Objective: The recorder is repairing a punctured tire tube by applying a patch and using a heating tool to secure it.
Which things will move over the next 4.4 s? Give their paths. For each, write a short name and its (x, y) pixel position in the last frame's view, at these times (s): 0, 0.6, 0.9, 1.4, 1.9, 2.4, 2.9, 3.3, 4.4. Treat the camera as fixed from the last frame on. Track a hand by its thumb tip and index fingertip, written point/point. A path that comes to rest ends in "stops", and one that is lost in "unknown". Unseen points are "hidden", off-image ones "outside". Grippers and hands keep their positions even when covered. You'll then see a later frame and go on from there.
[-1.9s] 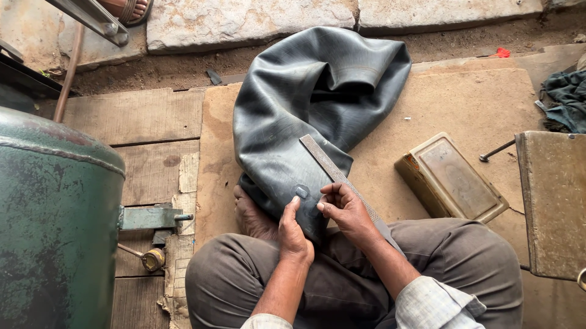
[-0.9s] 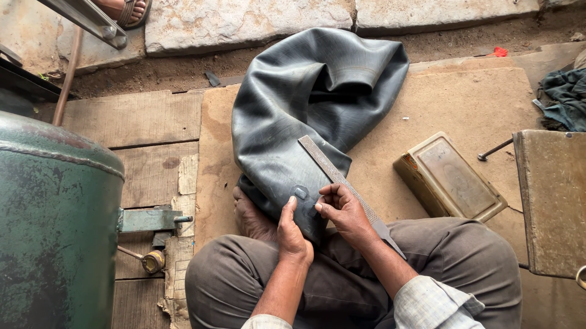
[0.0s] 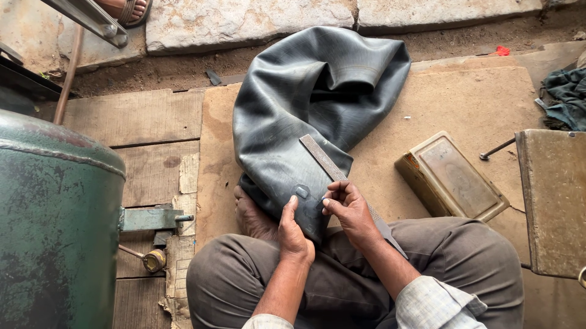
small black rubber patch: (324, 200) (320, 205) (324, 207) (325, 200) (325, 198) (321, 201) (320, 201) (319, 202) (318, 211)
left hand: (291, 198)/(300, 191) (291, 198)/(301, 192) (292, 199)/(301, 192) (294, 200)/(300, 192) (296, 203)/(301, 194) (298, 202)/(303, 194) (299, 203)/(304, 196) (308, 211)/(304, 200) (298, 211)/(303, 208)
right hand: (326, 200)/(329, 187) (328, 201)/(331, 187) (327, 206)/(327, 190) (327, 200)/(326, 184) (325, 198)/(323, 179) (321, 200)/(320, 180) (320, 199)/(320, 179) (319, 199)/(319, 180) (319, 210)/(317, 187)

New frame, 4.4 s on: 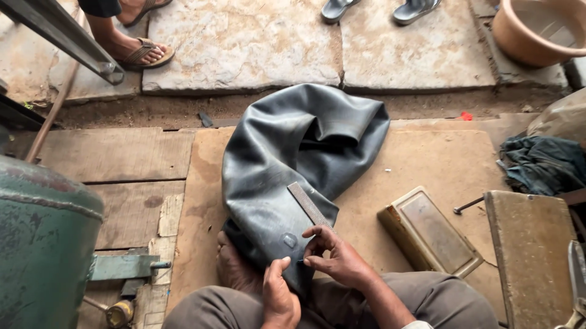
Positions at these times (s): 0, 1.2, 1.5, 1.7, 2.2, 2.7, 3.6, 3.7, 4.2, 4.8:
small black rubber patch: (303, 261) (302, 260) (301, 260) (300, 262) (301, 263) (302, 258) (302, 258) (303, 258) (311, 246) (315, 255)
left hand: (282, 260)/(286, 256) (282, 260)/(286, 255) (281, 259)/(284, 255) (282, 260)/(284, 253) (282, 258)/(285, 251) (284, 258)/(286, 251) (284, 258)/(286, 248) (284, 258)/(286, 248) (283, 256)/(286, 246) (278, 249)/(286, 242)
right hand: (304, 260)/(303, 235) (303, 260)/(302, 235) (304, 261)/(302, 236) (303, 263)/(302, 237) (304, 263)/(302, 237) (304, 258)/(304, 234) (304, 257)/(305, 234) (306, 257)/(305, 234) (317, 243)/(316, 226) (321, 254)/(321, 246)

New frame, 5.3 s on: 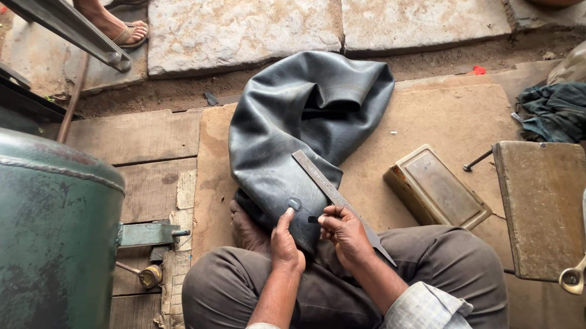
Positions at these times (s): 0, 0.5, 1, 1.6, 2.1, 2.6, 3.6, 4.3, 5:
blue patch backing film: hidden hidden hidden hidden hidden hidden (310, 220) (307, 214) (345, 167)
left hand: (288, 209)/(295, 204) (285, 208)/(292, 203) (287, 208)/(293, 204) (289, 210)/(294, 206) (291, 210)/(294, 207) (294, 212)/(296, 209) (300, 215)/(297, 208) (300, 215)/(298, 209) (289, 211)/(295, 204)
right hand: (322, 218)/(326, 210) (320, 214)/(326, 208) (315, 218)/(322, 216) (313, 217)/(322, 212) (313, 218)/(320, 212) (313, 217)/(320, 213) (314, 217)/(322, 211) (312, 210)/(321, 203) (358, 181)/(367, 161)

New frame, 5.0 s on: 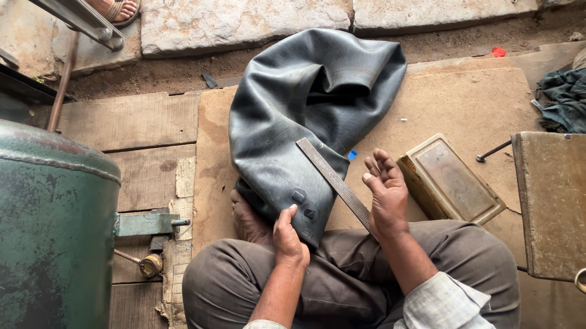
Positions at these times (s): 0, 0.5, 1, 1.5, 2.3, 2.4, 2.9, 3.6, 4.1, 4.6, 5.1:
black rubber inner tube: (303, 128) (299, 129) (299, 129) (300, 131) (300, 138) (300, 138) (304, 143) (278, 116) (274, 108) (331, 94) (313, 101)
flat metal file: (348, 196) (348, 196) (348, 196) (346, 199) (456, 153) (521, 154) (584, 214) (578, 209) stops
small black rubber patch: (309, 213) (308, 212) (308, 214) (311, 217) hidden hidden hidden hidden hidden (288, 132) (258, 113)
left hand: (291, 206)/(297, 198) (286, 206)/(293, 197) (283, 207)/(290, 196) (298, 208)/(297, 199) (311, 206)/(299, 202) (313, 205)/(300, 199) (310, 204)/(293, 190) (213, 138)/(207, 126) (195, 133)/(194, 121) (293, 136)/(301, 141) (255, 122)/(269, 120)
right hand: (365, 175)/(375, 154) (307, 210)/(340, 169) (307, 215)/(339, 168) (335, 204)/(350, 167) (445, 183)/(467, 165) (499, 187)/(529, 174) (560, 237)/outside (340, 172)/(341, 180) (351, 111)/(355, 117) (487, 16)/outside (337, 208)/(335, 197)

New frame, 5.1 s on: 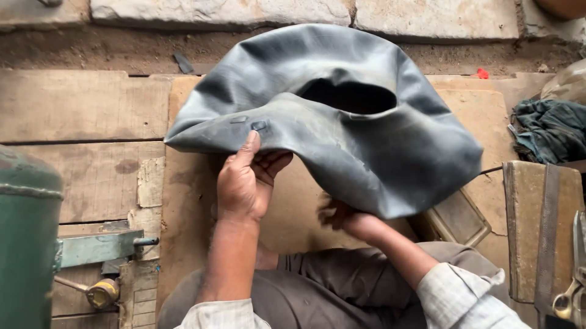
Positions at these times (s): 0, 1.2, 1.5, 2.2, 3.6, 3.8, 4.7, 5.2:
black rubber inner tube: (330, 119) (303, 83) (309, 76) (294, 64) (300, 125) (326, 148) (367, 151) (368, 159)
left hand: (250, 134)/(268, 132) (227, 134)/(249, 132) (224, 131)/(245, 127) (236, 128)/(256, 129) (269, 175)/(255, 202) (263, 186)/(253, 185) (285, 225)/(275, 176) (311, 221)/(293, 180)
right hand: (324, 234)/(319, 220) (352, 179)/(353, 155) (329, 185)/(326, 167) (315, 178)/(309, 162) (332, 200)/(332, 196) (326, 244)/(325, 215) (369, 174)/(375, 171) (352, 201)/(351, 181)

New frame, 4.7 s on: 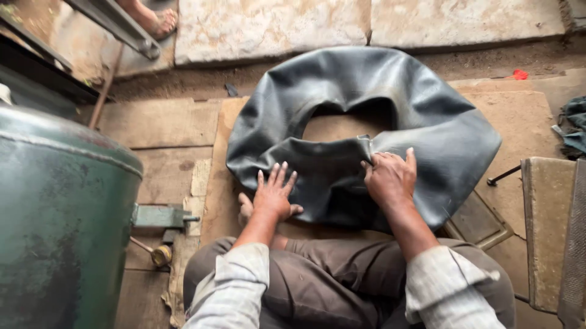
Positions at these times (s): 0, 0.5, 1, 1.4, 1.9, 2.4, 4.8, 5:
black rubber inner tube: (357, 142) (368, 153) (355, 148) (347, 143) stops
shiny flat metal bar: hidden hidden hidden outside outside outside hidden (481, 179)
left hand: (302, 213)/(295, 172) (326, 212)/(312, 177) (323, 211)/(307, 182) (328, 212)/(314, 182) (324, 202)/(312, 174) (324, 202)/(311, 173) (249, 225)/(264, 219) (298, 217)/(299, 200)
right hand: (365, 164)/(372, 162) (342, 183)/(339, 165) (342, 213)/(327, 194) (341, 216)/(329, 199) (371, 203)/(366, 178) outside unknown

